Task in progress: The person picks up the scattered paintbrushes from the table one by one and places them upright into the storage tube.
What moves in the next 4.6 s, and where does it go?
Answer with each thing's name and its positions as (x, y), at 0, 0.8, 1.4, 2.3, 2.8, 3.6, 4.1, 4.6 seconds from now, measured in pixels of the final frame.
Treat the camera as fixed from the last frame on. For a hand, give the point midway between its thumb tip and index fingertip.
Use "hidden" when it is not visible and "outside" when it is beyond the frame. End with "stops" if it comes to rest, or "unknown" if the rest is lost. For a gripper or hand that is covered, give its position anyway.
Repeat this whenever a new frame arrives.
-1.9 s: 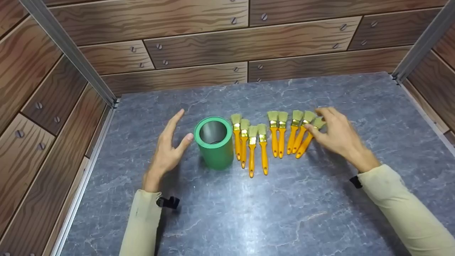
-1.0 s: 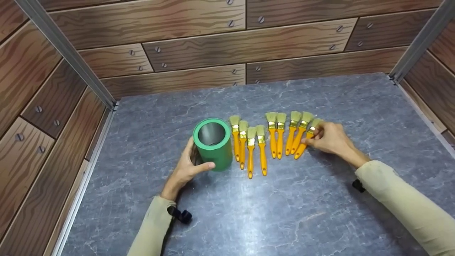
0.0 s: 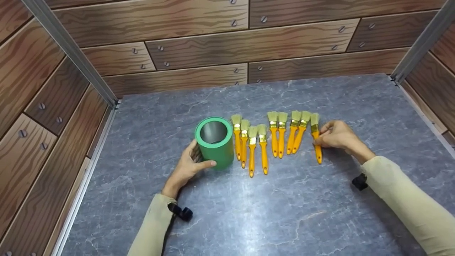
orange-handled paintbrush: (316, 137) (317, 122) (300, 116) (270, 108) (249, 105) (222, 104) (215, 121) (212, 136)
right hand: (319, 142) (318, 129) (303, 124) (274, 117) (254, 114) (229, 111) (224, 116) (230, 116)

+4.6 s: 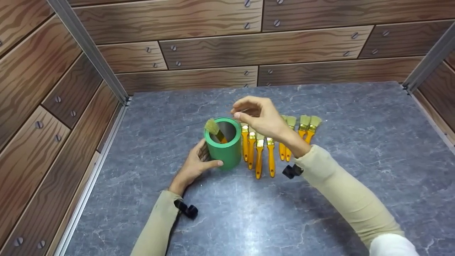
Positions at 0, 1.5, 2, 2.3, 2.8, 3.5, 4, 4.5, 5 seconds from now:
orange-handled paintbrush: (311, 135) (311, 135) (309, 137) (311, 137) (312, 136) (313, 133) (300, 126) (285, 117) (269, 109)
right hand: (240, 117) (301, 130) (310, 141) (313, 142) (315, 142) (317, 138) (304, 132) (289, 126) (275, 119)

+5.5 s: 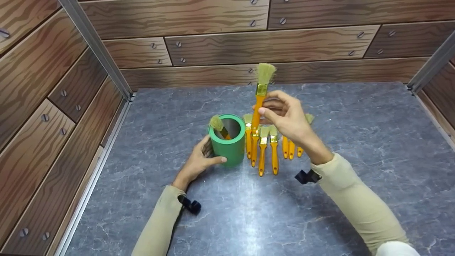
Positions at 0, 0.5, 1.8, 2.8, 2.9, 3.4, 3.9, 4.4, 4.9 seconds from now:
orange-handled paintbrush: (259, 99) (246, 98) (221, 135) stops
orange-handled paintbrush: (300, 151) (300, 151) (300, 151) (300, 151) (300, 151) (300, 151) (300, 151) (307, 135) (307, 134)
right hand: (265, 110) (251, 108) (240, 105) (266, 113) (271, 114) (288, 118) (296, 126) (304, 136) (307, 141)

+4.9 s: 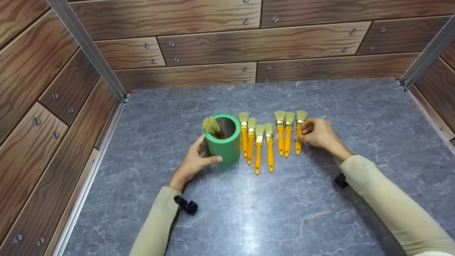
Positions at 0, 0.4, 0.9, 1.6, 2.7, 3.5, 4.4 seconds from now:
orange-handled paintbrush: (299, 132) (301, 131) (301, 127) (297, 112) (271, 94) (251, 92) (237, 95)
right hand: (302, 138) (304, 138) (306, 135) (300, 123) (275, 107) (257, 105) (243, 107)

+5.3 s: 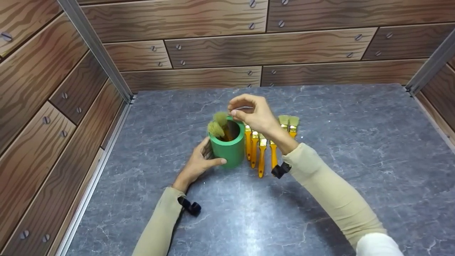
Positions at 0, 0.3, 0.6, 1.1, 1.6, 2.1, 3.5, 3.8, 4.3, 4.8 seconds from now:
orange-handled paintbrush: (293, 134) (293, 134) (293, 134) (293, 134) (293, 134) (293, 134) (296, 136) (297, 124) (287, 88) (263, 91)
right hand: (237, 113) (238, 114) (242, 115) (256, 115) (277, 116) (290, 123) (298, 143) (299, 133) (285, 106) (263, 107)

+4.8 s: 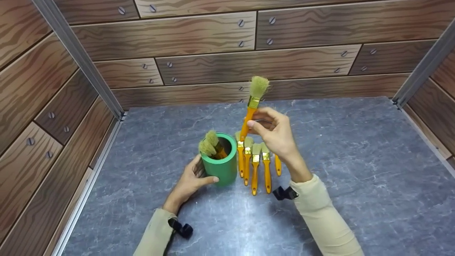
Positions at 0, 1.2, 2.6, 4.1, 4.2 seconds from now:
orange-handled paintbrush: (251, 111) (219, 151) (216, 155) stops
orange-handled paintbrush: (277, 161) (277, 161) (277, 161) (277, 150) (277, 149)
right hand: (254, 124) (228, 145) (270, 145) (283, 155) (283, 154)

